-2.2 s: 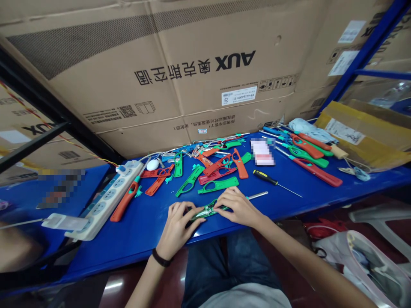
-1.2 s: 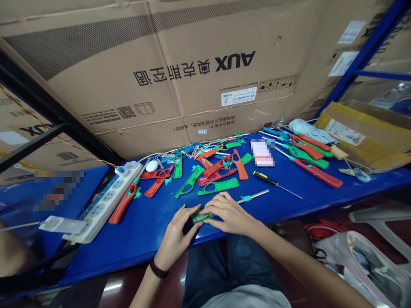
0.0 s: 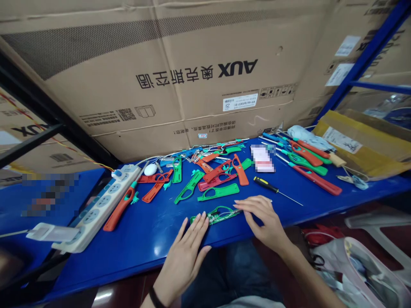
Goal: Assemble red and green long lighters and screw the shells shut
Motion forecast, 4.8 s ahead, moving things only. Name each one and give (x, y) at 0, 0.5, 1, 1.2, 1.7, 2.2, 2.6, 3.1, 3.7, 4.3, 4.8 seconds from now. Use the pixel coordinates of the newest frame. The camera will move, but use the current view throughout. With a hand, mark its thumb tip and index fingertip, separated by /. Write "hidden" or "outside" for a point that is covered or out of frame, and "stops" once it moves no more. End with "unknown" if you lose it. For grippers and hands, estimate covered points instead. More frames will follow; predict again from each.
small teal trigger piece: hidden hidden hidden hidden (215, 209) (226, 205) (213, 202) (215, 210) stops
left hand: (208, 246)/(212, 220) (201, 199)/(205, 192) (196, 170)/(193, 170) (197, 168)/(197, 171) (216, 204)/(218, 203) (214, 214)/(211, 216) (214, 216)/(215, 218) (211, 225)/(219, 219) (198, 223)/(205, 216) (200, 226)/(207, 218) (211, 242)/(213, 215)
right hand: (246, 211)/(235, 208) (258, 213)/(248, 209) (271, 225)/(261, 221) (265, 223)/(256, 220) (225, 212)/(221, 212) (227, 200)/(226, 204) (220, 202)/(219, 204) (224, 212)/(224, 214) stops

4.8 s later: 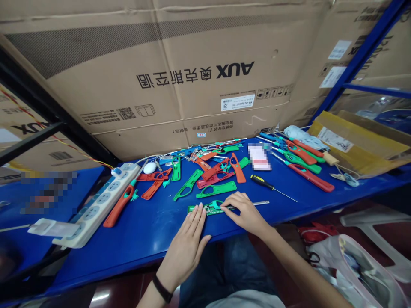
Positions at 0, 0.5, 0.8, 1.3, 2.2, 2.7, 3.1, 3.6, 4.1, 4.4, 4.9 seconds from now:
small teal trigger piece: (215, 204) (212, 202) (211, 201) (210, 202) (215, 204) (218, 206) (222, 209) (220, 209) stops
left hand: (209, 237)/(211, 211) (193, 219)/(198, 207) (193, 224)/(207, 212) (191, 224)/(194, 211) (213, 221)/(219, 212) (214, 221)/(221, 218) stops
right hand: (223, 208)/(223, 210) (221, 202)/(220, 204) (218, 200)/(218, 203) (218, 203)/(218, 205) (221, 204)/(221, 206) (225, 208)/(225, 209) (230, 209)/(231, 210) (227, 210)/(226, 211) stops

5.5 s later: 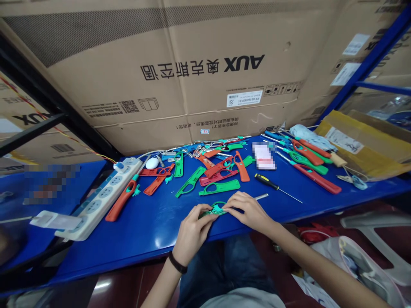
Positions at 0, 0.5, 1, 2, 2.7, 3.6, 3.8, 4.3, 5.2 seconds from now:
green lighter shell half: (220, 187) (220, 187) (220, 187) (220, 187) (220, 187) (220, 187) (220, 187) (220, 187) (213, 177)
left hand: (213, 218)/(220, 217) (212, 218)/(219, 217) (212, 217)/(219, 217) (211, 219)/(216, 214) (217, 224)/(226, 209) (217, 225)/(225, 209) (217, 225)/(224, 209) (208, 217)/(213, 201) (214, 186)/(216, 174)
right hand: (225, 210)/(223, 211) (225, 211)/(222, 212) (224, 210)/(221, 211) (232, 207)/(230, 199) (238, 204)/(233, 204) (237, 205)/(232, 204) (237, 205)/(232, 204) (237, 208)/(230, 201) (215, 186)/(213, 184)

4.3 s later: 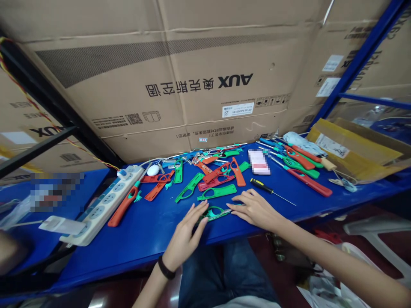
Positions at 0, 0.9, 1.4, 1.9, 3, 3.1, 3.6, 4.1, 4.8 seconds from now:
green long lighter body with metal nozzle: (218, 213) (218, 213) (218, 213) (217, 215) (211, 216) (211, 216) (210, 215) (210, 213) (210, 210)
green lighter shell half: (218, 192) (210, 182) (204, 200) (208, 214) (203, 217) (203, 217) (202, 216) (203, 212) (204, 208)
left hand: (206, 220)/(210, 205) (210, 189)/(212, 178) (202, 212)/(203, 195) (204, 226)/(207, 207) (195, 230)/(198, 214) (195, 230)/(198, 214) (196, 228)/(198, 214) (197, 221)/(198, 212) (196, 218)/(200, 207)
right hand: (233, 211)/(227, 205) (212, 190)/(211, 188) (211, 196)/(212, 198) (228, 206)/(225, 203) (219, 217)/(216, 214) (219, 218)/(216, 215) (219, 216)/(216, 214) (218, 213)/(215, 211) (218, 212)/(214, 207)

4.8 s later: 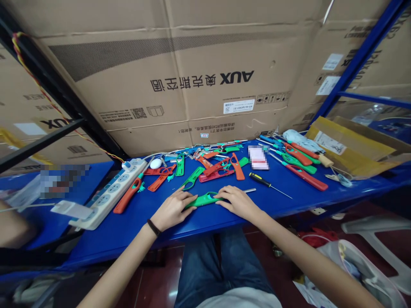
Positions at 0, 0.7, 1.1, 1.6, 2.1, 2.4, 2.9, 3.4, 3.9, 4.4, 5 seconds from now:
green long lighter body with metal nozzle: (209, 199) (213, 203) (212, 207) (210, 196) (202, 205) (207, 209) (210, 214) (210, 219) (212, 208) (219, 192) (220, 191)
small teal trigger piece: hidden hidden hidden (209, 196) (199, 205) (205, 208) (208, 213) (208, 219) hidden hidden hidden
green lighter shell half: (204, 199) (207, 203) (210, 208) (202, 201) (191, 206) (196, 210) (197, 216) (198, 221) (205, 210) (211, 194) (211, 192)
left hand: (196, 207)/(200, 198) (201, 211)/(201, 207) (217, 211)/(215, 215) (195, 205)/(196, 212) (181, 204)/(176, 218) (186, 206)/(181, 222) (189, 212)/(185, 228) (181, 223)/(186, 219) (194, 221)/(198, 212) (170, 190)/(167, 190) (171, 186)/(171, 188)
right hand: (216, 203)/(214, 198) (216, 202)/(215, 200) (208, 193)/(216, 202) (231, 179)/(227, 172) (226, 199)/(224, 194) (226, 203)/(222, 197) (228, 207)/(223, 202) (230, 208)/(226, 209) (229, 206)/(225, 202) (235, 194)/(232, 191) (273, 179)/(271, 176)

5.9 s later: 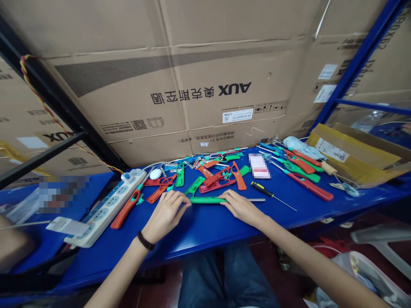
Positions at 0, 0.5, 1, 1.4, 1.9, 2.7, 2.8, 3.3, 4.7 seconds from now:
green long lighter body with metal nozzle: (215, 200) (217, 199) (220, 198) (219, 198) (220, 199) (221, 218) (220, 218) (219, 219) (233, 213)
green lighter shell half: (207, 200) (209, 199) (211, 198) (211, 198) (212, 200) (217, 220) (215, 220) (215, 221) (227, 216)
black and yellow screwdriver: (263, 190) (263, 190) (263, 190) (260, 188) (260, 186) (208, 194) (205, 196) (204, 197) (192, 197)
left hand: (188, 205)/(188, 206) (191, 200)/(190, 203) (194, 194)/(194, 197) (194, 196)/(194, 199) (200, 205)/(198, 196) (213, 228)/(209, 218) stops
right hand: (222, 203)/(217, 199) (227, 193)/(224, 189) (262, 193)/(257, 190) (267, 194)/(263, 190) (256, 188)/(258, 183) (213, 197)/(213, 186) (211, 199)/(211, 187) (210, 199)/(211, 186) (195, 196)/(194, 195)

